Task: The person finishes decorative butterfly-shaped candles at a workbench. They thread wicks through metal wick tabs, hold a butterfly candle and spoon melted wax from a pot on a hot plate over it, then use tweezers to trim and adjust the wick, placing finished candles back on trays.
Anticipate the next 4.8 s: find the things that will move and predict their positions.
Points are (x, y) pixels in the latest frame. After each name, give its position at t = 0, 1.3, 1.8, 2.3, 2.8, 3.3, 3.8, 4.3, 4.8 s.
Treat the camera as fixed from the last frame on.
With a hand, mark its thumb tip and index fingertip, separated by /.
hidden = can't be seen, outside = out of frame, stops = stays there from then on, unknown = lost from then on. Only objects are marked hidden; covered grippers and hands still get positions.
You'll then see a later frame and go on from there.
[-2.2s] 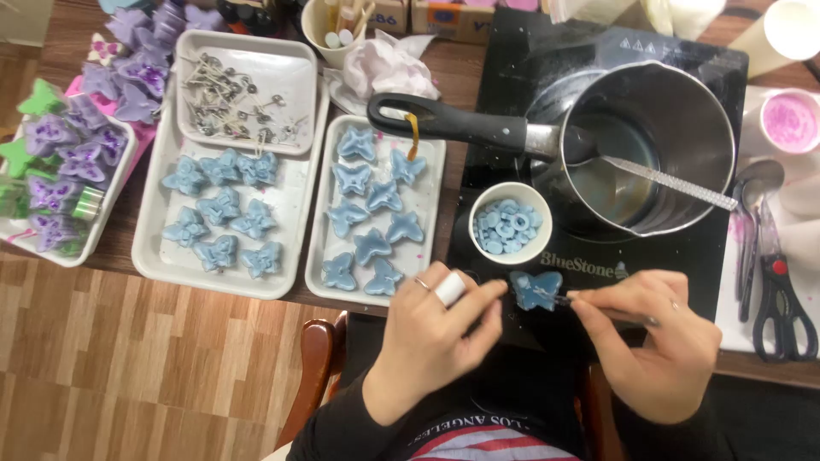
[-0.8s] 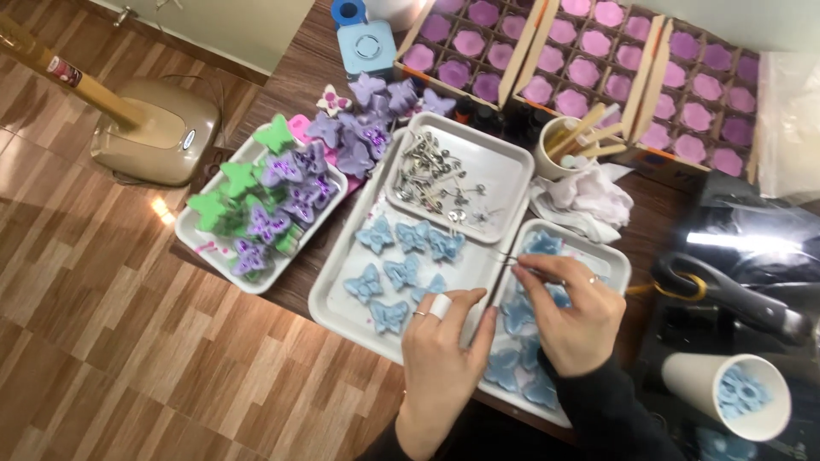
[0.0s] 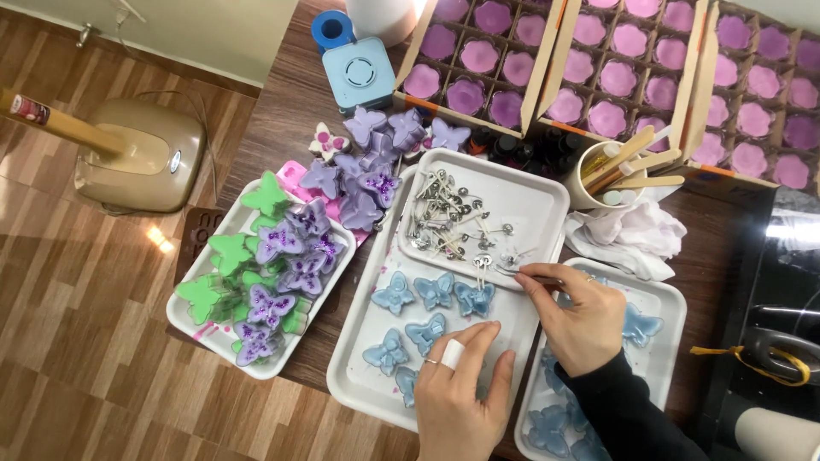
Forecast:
metal tweezers: (538, 278) (644, 428) outside outside outside outside outside outside outside
tiny white bead: hidden (552, 393) outside outside outside outside hidden hidden hidden
left hand: (506, 354)/(492, 325) (545, 415)/(534, 396) outside outside outside outside outside outside outside
right hand: (523, 278)/(527, 266) (622, 422)/(637, 405) outside outside outside outside outside outside outside

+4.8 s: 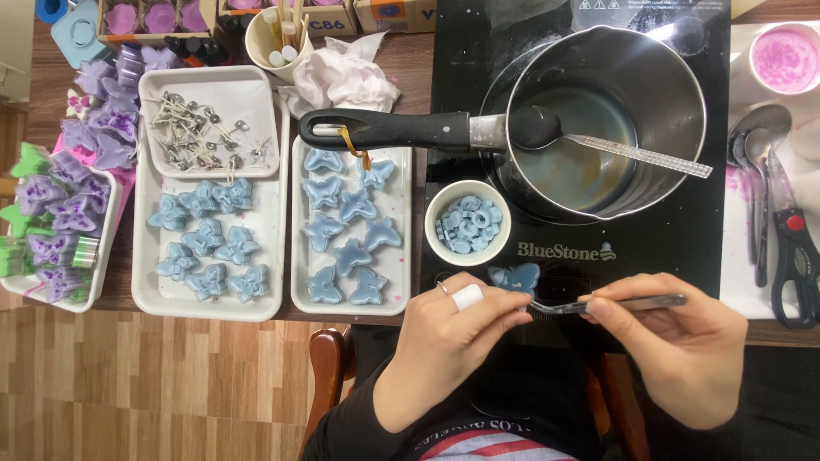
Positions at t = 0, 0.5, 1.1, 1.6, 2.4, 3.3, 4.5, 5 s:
metal tweezers: (607, 305) (608, 302) (611, 286) (598, 276) (597, 274) (596, 275) (448, 299) (272, 245)
tiny white bead: hidden (531, 321) (534, 295) (534, 275) (536, 271) (537, 268) hidden hidden
left hand: (527, 317)/(524, 296) (537, 334)/(537, 304) (532, 327)/(521, 283) (501, 323)/(480, 276) (492, 314)/(476, 277) (487, 307)/(474, 276) (380, 327)/(362, 314) (237, 292)/(211, 274)
right hand: (601, 307)/(600, 289) (607, 306)/(600, 290) (609, 288)/(607, 273) (583, 278)/(587, 265) (582, 273)/(586, 262) (580, 272)/(585, 261) (436, 288)/(444, 285) (264, 248)/(255, 234)

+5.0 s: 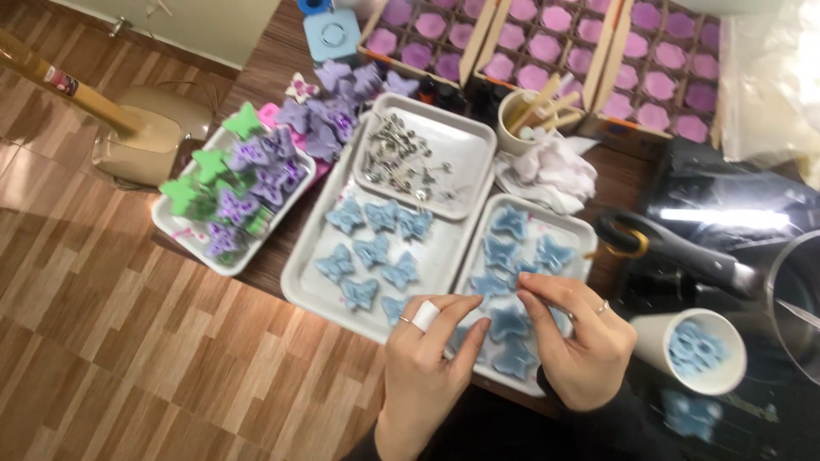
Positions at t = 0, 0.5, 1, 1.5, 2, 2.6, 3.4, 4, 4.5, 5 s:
metal tweezers: (545, 295) (475, 217) (468, 202) (472, 200) (472, 202) (475, 206) (482, 202) (485, 195) (487, 193) (481, 191)
left hand: (484, 321)/(476, 298) (454, 274)/(435, 243) (449, 267)/(431, 232) (442, 262)/(427, 233) (439, 262)/(423, 231) (461, 240)/(438, 205) (460, 231)/(442, 206) stops
right hand: (527, 292)/(530, 279) (472, 220)/(470, 206) (460, 203)/(460, 191) (463, 201)/(463, 191) (468, 203)/(466, 192) (471, 209)/(467, 196) (477, 203)/(477, 195) (477, 193)/(480, 187) (485, 192)/(487, 188) (478, 191)/(479, 186)

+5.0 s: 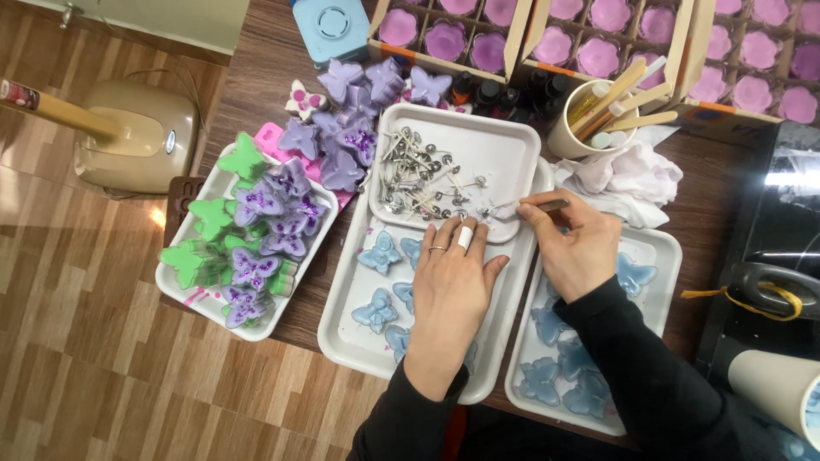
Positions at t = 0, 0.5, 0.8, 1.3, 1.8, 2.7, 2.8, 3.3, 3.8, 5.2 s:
metal tweezers: (529, 207) (529, 212) (527, 214) (522, 213) (522, 223) (524, 223) (530, 224) outside outside outside
tiny white bead: hidden hidden hidden hidden hidden (486, 214) (487, 215) (654, 421) outside (791, 457)
left hand: (505, 257)/(480, 224) (510, 260)/(480, 222) (509, 262)/(479, 221) (512, 268)/(479, 221) (508, 264)/(478, 224) (486, 254)/(467, 230) (483, 254)/(463, 232) (543, 352)/(524, 314) outside outside
right hand: (526, 207)/(527, 200) (525, 211)/(526, 204) (525, 212)/(527, 206) (517, 216)/(518, 207) (517, 223)/(516, 214) (519, 224)/(518, 216) (526, 225)/(526, 217) outside outside outside

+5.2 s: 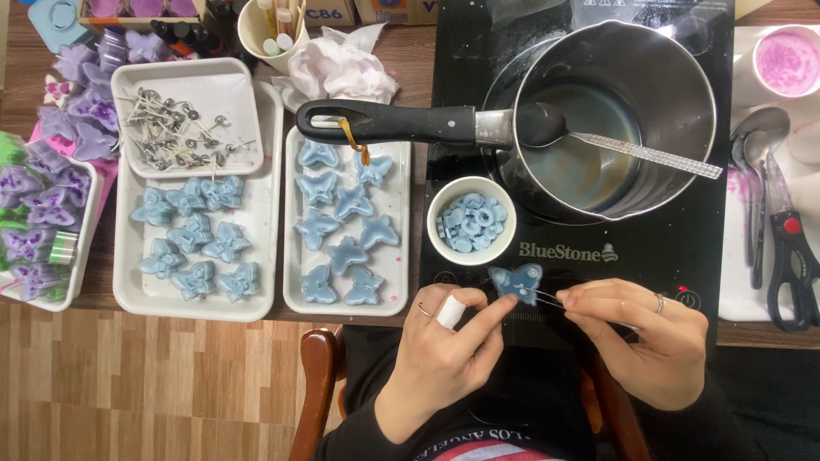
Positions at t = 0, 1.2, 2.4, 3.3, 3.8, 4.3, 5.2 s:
metal tweezers: (577, 309) (578, 312) (589, 315) (560, 343) (497, 322) (496, 313) (512, 286)
paper cup of blue wax pieces: (471, 220) (471, 220) (471, 220) (458, 276) (464, 285) (460, 283) (447, 276)
left hand: (495, 323)/(509, 296) (468, 311)/(473, 287) (465, 280)/(400, 210) (498, 309)/(396, 263) (493, 301)/(414, 310) (482, 297)/(412, 300) (475, 297)/(420, 312)
right hand: (569, 310)/(570, 300) (570, 311)/(570, 304) (589, 314)/(594, 304) (573, 341)/(592, 330) (501, 337)/(510, 329) (506, 321)/(515, 314) (526, 286)/(537, 279)

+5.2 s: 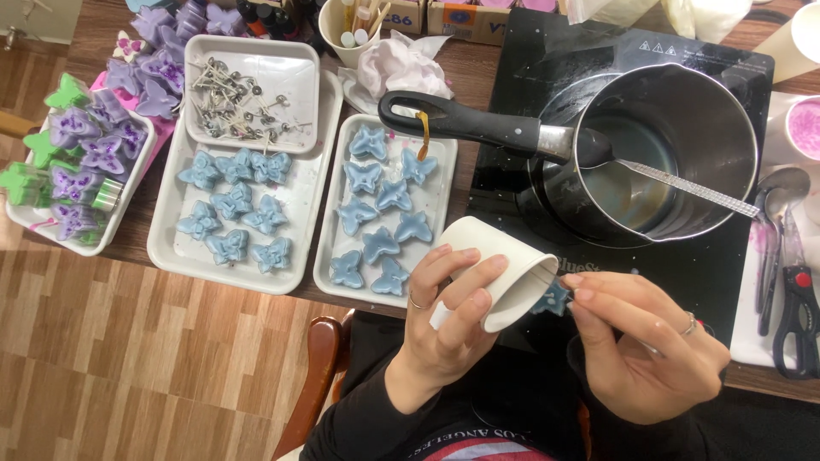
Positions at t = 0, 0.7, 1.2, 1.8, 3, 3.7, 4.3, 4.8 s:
metal tweezers: (564, 284) (558, 281) (553, 271) (535, 271) (361, 297) (311, 209) (278, 150) (286, 151)
paper cup of blue wax pieces: (497, 270) (516, 246) (529, 233) (527, 249) stops
left hand: (519, 295)/(484, 293) (529, 279)/(476, 209) (542, 276)/(483, 191) (488, 294)/(470, 262) (328, 312)/(307, 304) (252, 250)/(233, 227) (251, 223)/(235, 195) (250, 222)/(232, 195)
right hand: (576, 286)/(590, 280) (563, 285)/(579, 282) (562, 277)/(570, 273) (550, 278)/(555, 275) (363, 298)/(358, 287) (271, 186)/(260, 173) (274, 153)/(270, 144) (281, 155)/(279, 146)

